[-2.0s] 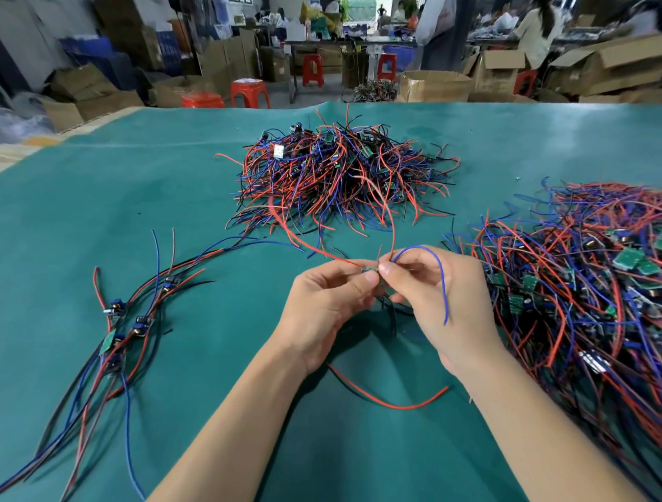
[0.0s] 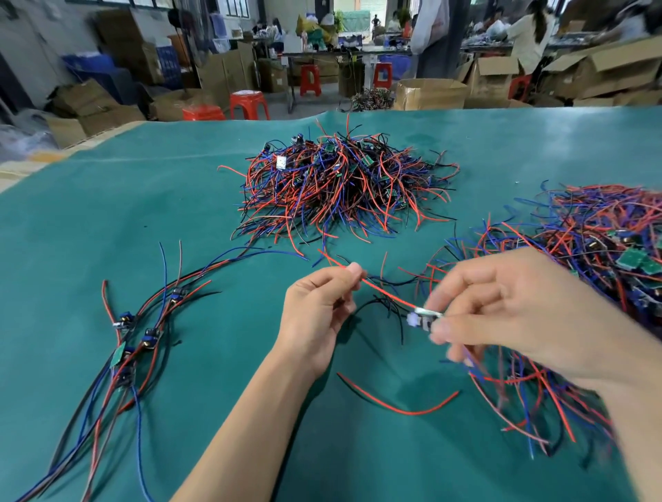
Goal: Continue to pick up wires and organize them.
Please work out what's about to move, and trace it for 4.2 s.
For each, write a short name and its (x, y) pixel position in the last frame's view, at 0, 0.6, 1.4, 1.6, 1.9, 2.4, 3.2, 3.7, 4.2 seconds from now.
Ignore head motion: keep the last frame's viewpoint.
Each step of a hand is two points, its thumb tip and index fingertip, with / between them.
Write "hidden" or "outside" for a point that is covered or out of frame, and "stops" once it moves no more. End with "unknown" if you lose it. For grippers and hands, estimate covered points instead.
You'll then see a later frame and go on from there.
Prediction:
small circuit board with red, blue and black wires: (424, 319) (524, 251) hidden hidden hidden hidden hidden hidden hidden
small circuit board with red, blue and black wires: hidden hidden (352, 182) (353, 234) (365, 268) (382, 289) (395, 302) (406, 297) (425, 311)
small circuit board with red, blue and black wires: hidden hidden hidden hidden hidden (380, 262) (388, 276) (392, 286) (392, 286)
left hand: (361, 272)/(360, 282) (364, 275)/(371, 283) (348, 272)/(364, 275) (346, 261)/(366, 269) (365, 276)/(373, 281) (396, 301)/(389, 295) (399, 282)/(401, 305) (401, 302)/(412, 322) (416, 318)/(430, 334)
right hand: (434, 339)/(437, 320) (523, 244)/(534, 223) (359, 211)/(357, 217) (386, 260)/(373, 261) (372, 343)/(364, 363) (379, 283)/(388, 287) (391, 280)/(386, 288) (407, 270)/(410, 280) (516, 228)/(517, 235)

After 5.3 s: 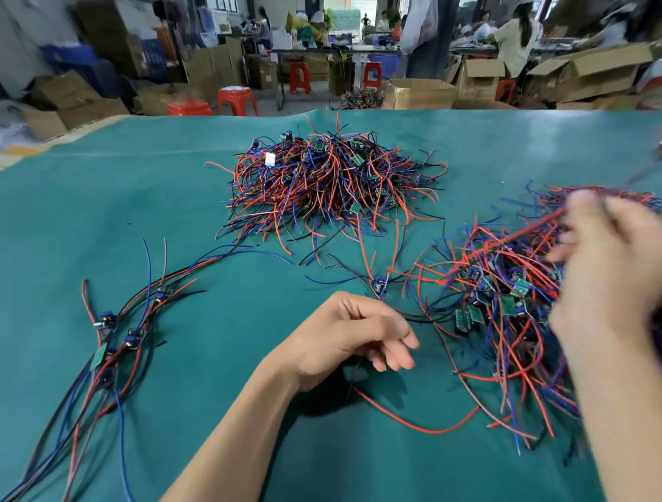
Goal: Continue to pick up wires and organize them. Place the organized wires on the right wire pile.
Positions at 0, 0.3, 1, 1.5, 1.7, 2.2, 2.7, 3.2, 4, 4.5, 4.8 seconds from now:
small circuit board with red, blue and black wires: (598, 202) (428, 242) (145, 309) (145, 309) (145, 309) (145, 309) (145, 309) (145, 309) (145, 309) hidden hidden
small circuit board with red, blue and black wires: (380, 286) (380, 286) (388, 276) (393, 270) (378, 264) (371, 268) (383, 281) (364, 266) (479, 154) (150, 293) (150, 293)
left hand: (404, 324)/(417, 341) (381, 292)/(394, 299) (349, 285)/(360, 278) (342, 286)/(348, 281) (364, 272)/(375, 282) (369, 283)/(377, 298) (384, 293)/(387, 314) (366, 279)/(376, 295) (380, 303)/(392, 322) (380, 307)/(391, 326) (380, 306)/(391, 319)

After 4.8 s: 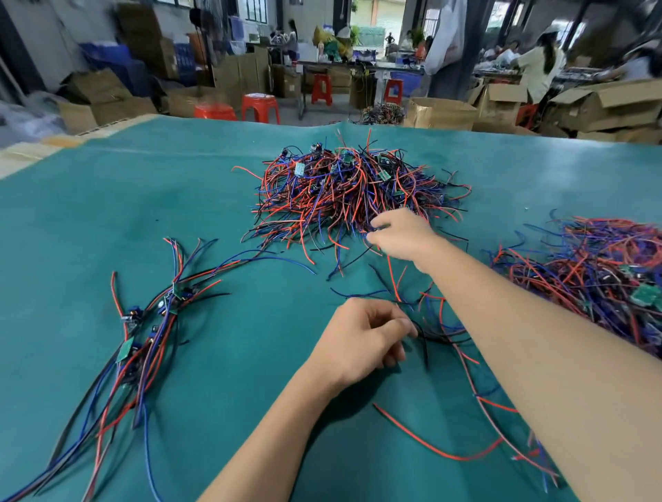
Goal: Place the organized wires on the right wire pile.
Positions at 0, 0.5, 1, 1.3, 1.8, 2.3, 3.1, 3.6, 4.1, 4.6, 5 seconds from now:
small circuit board with red, blue and black wires: (379, 227) (512, 232) (403, 300) (411, 309) (425, 329) (399, 293) (535, 177) (194, 311) stops
small circuit board with red, blue and black wires: hidden hidden hidden hidden hidden hidden hidden hidden (366, 239) (373, 277) (401, 297)
left hand: (403, 324)/(414, 338) (362, 305)/(373, 294) (402, 308)/(412, 299) (404, 314)/(412, 333) (418, 330)/(421, 352) (391, 301)/(408, 312) (405, 319)/(417, 319) (379, 327)/(399, 328) (370, 311)/(381, 303) (374, 292)/(387, 300) (391, 314)/(407, 326)
right hand: (372, 235)/(375, 231) (510, 237)/(508, 230) (410, 291)/(401, 275) (417, 291)/(412, 282) (507, 267)/(507, 258) (422, 274)/(424, 291) (520, 162)/(510, 178) (300, 237)/(313, 232) (364, 262)/(383, 263) (369, 377)/(386, 381) (410, 284)/(407, 297)

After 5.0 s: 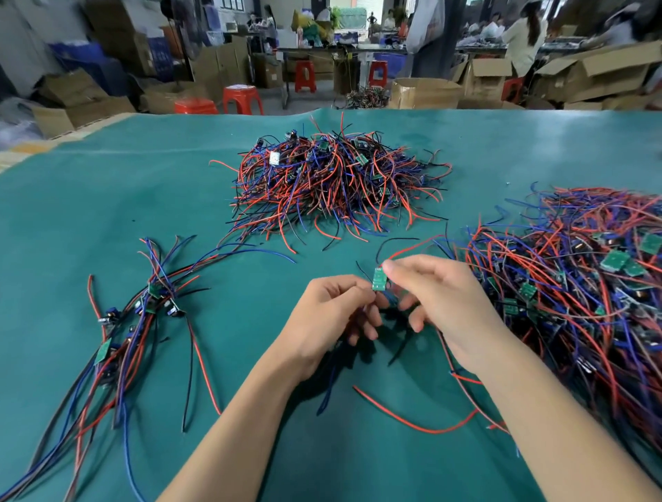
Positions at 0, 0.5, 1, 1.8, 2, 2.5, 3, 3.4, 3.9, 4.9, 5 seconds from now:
small circuit board with red, blue and black wires: (380, 278) (384, 277) (385, 282) (384, 265) (443, 231) (315, 193) (165, 311) stops
small circuit board with red, blue and black wires: hidden hidden hidden hidden hidden hidden hidden (344, 223) (347, 263) (396, 304) (398, 303)
left hand: (369, 296)/(383, 306) (383, 287)/(388, 306) (380, 286)/(389, 308) (380, 284)/(387, 309) (391, 303)/(397, 324) (389, 316)/(397, 315) (373, 305)/(383, 296) (359, 298)/(372, 287) (349, 271)/(366, 277) (399, 311)/(399, 316) (397, 309)/(401, 315)
right hand: (385, 265)/(383, 279) (382, 263)/(388, 280) (448, 238)/(446, 256) (374, 265)/(380, 284) (430, 230)/(431, 254) (294, 180)/(296, 222) (332, 242)/(330, 231) (347, 241)/(358, 244) (364, 365)/(371, 365) (393, 297)/(375, 291) (394, 295)/(384, 288)

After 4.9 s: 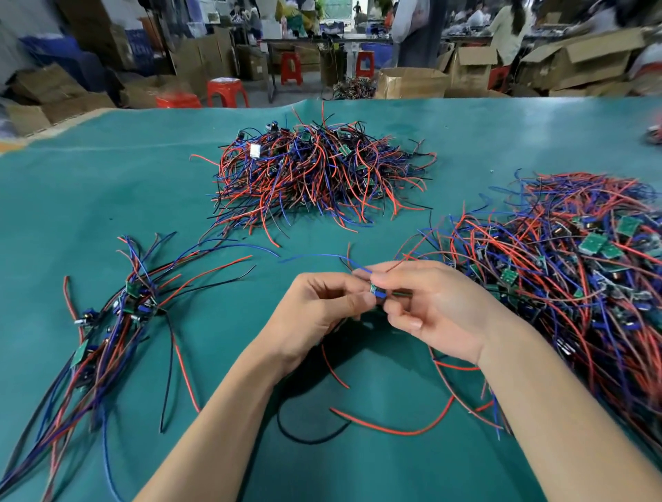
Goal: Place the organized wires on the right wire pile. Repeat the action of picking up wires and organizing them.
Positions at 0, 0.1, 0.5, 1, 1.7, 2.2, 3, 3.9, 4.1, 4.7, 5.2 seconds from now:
small circuit board with red, blue and black wires: (379, 294) (381, 293) (382, 286) (386, 291) (415, 237) (337, 151) (119, 352) stops
small circuit board with red, blue and black wires: hidden hidden hidden hidden hidden hidden hidden (340, 254) (357, 263) (382, 286) (368, 266)
left hand: (381, 301)/(381, 306) (379, 298)/(383, 305) (378, 294)/(377, 304) (374, 292)/(375, 306) (373, 291)/(382, 301) (372, 292)/(381, 301) (361, 299)/(376, 300) (345, 268)/(360, 282) (358, 277)/(370, 296) (370, 293)/(369, 322) (362, 278)/(374, 300)
right hand: (374, 286)/(357, 281) (375, 284)/(365, 278) (387, 262)/(392, 261) (494, 209)/(513, 195) (401, 236)/(405, 232) (321, 156)/(322, 174) (272, 221)/(278, 232) (356, 320)/(342, 317) (383, 259)/(378, 267) (411, 240)/(411, 254) (489, 213)/(468, 234)

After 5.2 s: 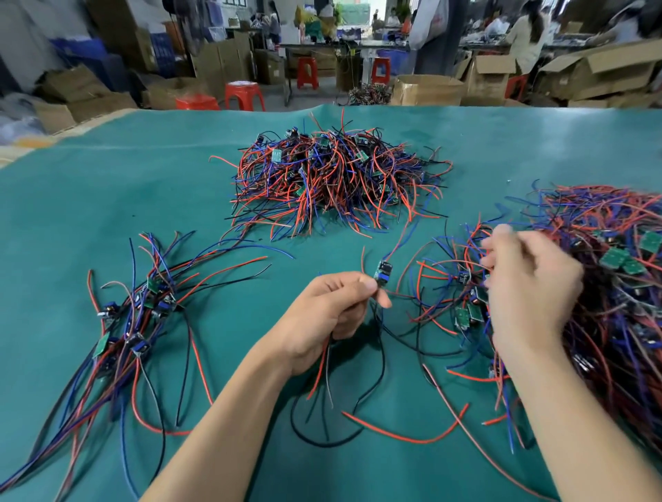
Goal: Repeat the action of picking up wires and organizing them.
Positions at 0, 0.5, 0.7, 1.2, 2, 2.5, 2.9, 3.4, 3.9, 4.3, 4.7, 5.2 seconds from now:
small circuit board with red, blue and black wires: (383, 272) (401, 278) (447, 249) (420, 148) (145, 312) stops
small circuit board with red, blue and black wires: hidden hidden hidden hidden hidden (325, 182) (373, 253) (411, 266) (458, 252) (385, 293) (393, 290) (402, 292)
small circuit board with red, blue and black wires: hidden hidden hidden hidden hidden (317, 181) (361, 244) (398, 248) (413, 284) stops
left hand: (378, 284)/(388, 306) (385, 294)/(400, 315) (390, 298)/(401, 324) (385, 302)/(398, 312) (377, 308)/(390, 310) (356, 282)/(368, 274) (357, 271)/(367, 271) (371, 301)/(386, 284) (367, 288)/(377, 275) (369, 264)/(391, 281) (396, 302)/(395, 317) (396, 302)/(386, 326)
right hand: (507, 224)/(485, 245) (400, 262)/(396, 271) (451, 237)/(446, 241) (416, 129)/(420, 137) (300, 232)/(300, 226) (360, 234)/(354, 229) (370, 334)/(363, 330) (417, 263)/(424, 252) (457, 236)/(433, 239) (387, 278)/(364, 280) (392, 274)/(383, 267) (425, 260)/(430, 273)

